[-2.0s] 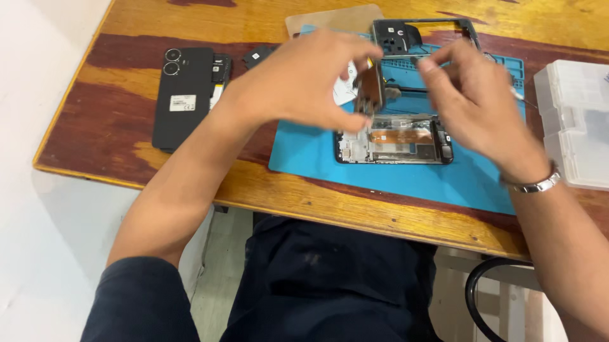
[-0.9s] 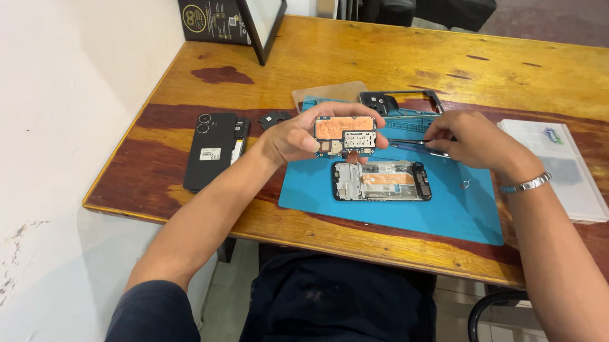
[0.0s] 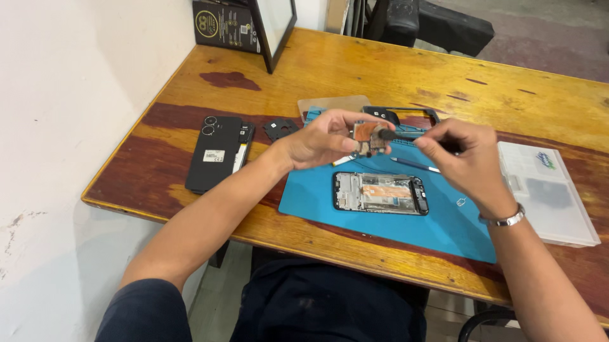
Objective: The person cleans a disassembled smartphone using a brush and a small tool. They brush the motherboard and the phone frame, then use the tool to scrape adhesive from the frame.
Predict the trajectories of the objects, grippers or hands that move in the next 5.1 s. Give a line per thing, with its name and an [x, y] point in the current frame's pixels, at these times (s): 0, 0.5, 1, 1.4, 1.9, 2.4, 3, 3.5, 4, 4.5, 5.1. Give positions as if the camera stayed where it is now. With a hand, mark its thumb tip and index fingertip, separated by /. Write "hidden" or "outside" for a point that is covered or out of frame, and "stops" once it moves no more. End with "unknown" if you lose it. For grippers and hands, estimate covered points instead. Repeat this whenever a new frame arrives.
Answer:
smartphone motherboard with copper shield: [370, 138] [372, 142] [374, 150] [377, 147] [377, 147] [376, 147] [374, 153] [381, 141] [380, 149] [366, 130] [368, 133]
small black cleaning brush: [414, 138] [413, 151] [409, 157] [415, 151] [419, 149] [408, 150] [410, 153] [397, 161] [406, 150] [413, 141] [412, 148]
left hand: [356, 150]/[390, 129] [354, 156]/[391, 128] [361, 162]/[393, 134] [362, 160]/[394, 135] [362, 162]/[394, 134] [362, 161]/[391, 133] [360, 166]/[393, 141] [371, 166]/[395, 118] [369, 169]/[394, 124] [349, 133]/[382, 124] [351, 138]/[385, 126]
right hand: [417, 142]/[422, 144] [414, 153]/[430, 161] [413, 158]/[430, 163] [420, 151]/[435, 157] [414, 149]/[431, 156] [409, 153]/[427, 162] [405, 156]/[425, 165] [400, 159]/[421, 171] [411, 145]/[435, 158] [414, 144]/[448, 152] [411, 151]/[444, 157]

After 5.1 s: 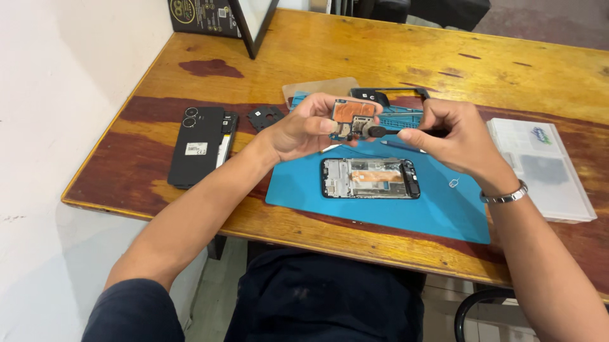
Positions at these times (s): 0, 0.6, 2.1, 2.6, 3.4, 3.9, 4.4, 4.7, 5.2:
smartphone motherboard with copper shield: [353, 120] [352, 122] [364, 120] [366, 114] [342, 113] [356, 120] [356, 127] [362, 130] [367, 130]
small black cleaning brush: [402, 133] [400, 137] [398, 131] [384, 142] [411, 110] [391, 131] [383, 138] [383, 137] [392, 133]
left hand: [335, 125]/[371, 111] [330, 135]/[373, 107] [342, 134]/[383, 101] [344, 132]/[385, 98] [347, 99]/[341, 104] [355, 107]/[365, 111] [357, 111]/[365, 117] [360, 107]/[373, 129] [352, 92]/[371, 115]
right hand: [400, 137]/[434, 141] [397, 139]/[431, 144] [399, 134]/[433, 141] [390, 147]/[426, 148] [412, 113]/[443, 128] [387, 134]/[423, 139] [383, 143]/[421, 147] [382, 143]/[420, 147] [385, 137]/[426, 144]

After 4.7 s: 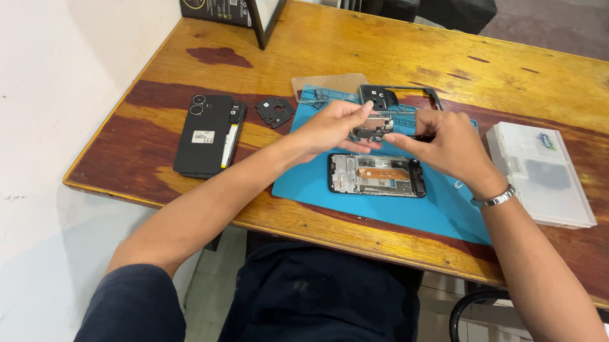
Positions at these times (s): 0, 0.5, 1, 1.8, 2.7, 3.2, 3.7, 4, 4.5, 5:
small black cleaning brush: [392, 136] [401, 132] [400, 123] [386, 133] [387, 133] [395, 128] [406, 124] [391, 131] [395, 127] [420, 115]
left hand: [372, 104]/[383, 127] [366, 89]/[381, 113] [379, 132]/[389, 124] [378, 140]/[388, 130] [373, 140]/[383, 135] [370, 137]/[379, 133] [369, 131]/[378, 127] [375, 136]/[383, 134] [373, 134]/[381, 134] [376, 116]/[379, 122]
right hand: [392, 141]/[429, 147] [395, 136]/[435, 144] [401, 128]/[438, 139] [385, 138]/[425, 146] [389, 140]/[426, 147] [396, 134]/[430, 142] [404, 128]/[441, 137] [395, 137]/[432, 144] [396, 133]/[435, 140] [416, 113]/[445, 131]

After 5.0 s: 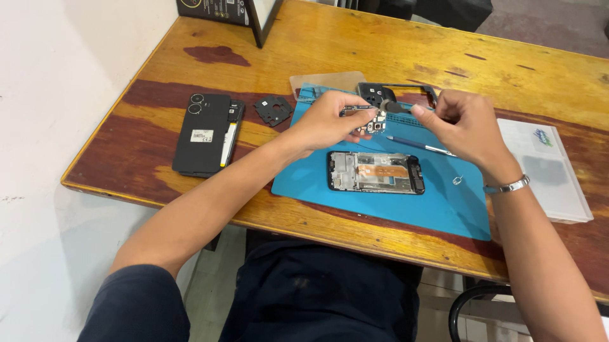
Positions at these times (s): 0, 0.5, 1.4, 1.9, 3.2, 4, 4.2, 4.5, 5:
small black cleaning brush: [419, 112] [413, 116] [403, 124] [409, 124] [408, 120] [405, 123] [407, 121] [405, 122] [406, 126]
right hand: [415, 110]/[444, 128] [412, 118]/[436, 132] [403, 125]/[430, 138] [407, 128]/[437, 134] [405, 126]/[432, 132] [403, 127]/[432, 128] [405, 125]/[432, 127] [404, 125]/[433, 131] [401, 130]/[431, 137]

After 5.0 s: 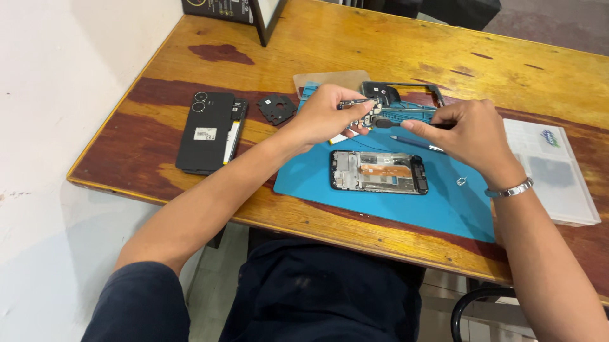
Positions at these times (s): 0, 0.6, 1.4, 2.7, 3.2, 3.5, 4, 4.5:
smartphone motherboard with copper shield: [362, 113] [365, 117] [368, 103] [365, 106] [369, 107] [364, 100] [362, 85] [370, 87]
small black cleaning brush: [408, 124] [395, 129] [407, 111] [407, 126] [395, 133] [403, 129] [413, 110] [408, 113]
left hand: [373, 104]/[376, 109] [376, 110]/[377, 112] [369, 102]/[375, 96] [366, 104]/[371, 104] [369, 104]/[372, 106] [366, 101]/[368, 96] [364, 84]/[376, 82] [370, 90]/[388, 87]
right hand: [403, 129]/[434, 135] [395, 134]/[426, 138] [408, 114]/[430, 129] [407, 131]/[432, 137] [400, 138]/[427, 141] [406, 134]/[432, 133] [413, 114]/[436, 131] [408, 113]/[433, 130]

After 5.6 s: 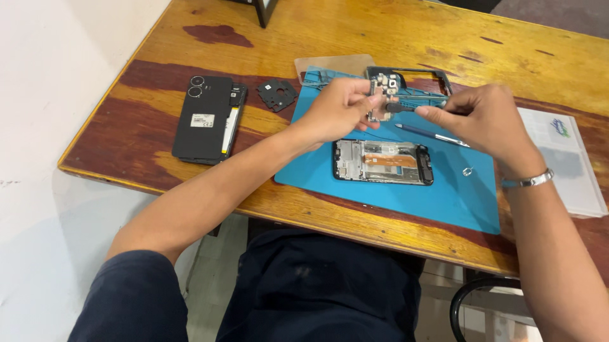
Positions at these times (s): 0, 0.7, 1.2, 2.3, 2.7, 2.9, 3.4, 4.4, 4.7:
small black cleaning brush: [420, 109] [408, 109] [401, 112] [405, 112] [410, 102] [404, 118] [422, 94] stops
left hand: [379, 96]/[387, 100] [389, 121]/[393, 105] [382, 116]/[381, 104] [385, 124]/[387, 108] [381, 125]/[383, 107] [387, 125]/[392, 106] [386, 120]/[391, 102] stops
right hand: [419, 112]/[455, 132] [408, 112]/[439, 131] [404, 115]/[443, 136] [407, 115]/[438, 135] [411, 109]/[440, 131] [407, 122]/[435, 135] [423, 96]/[451, 123] stops

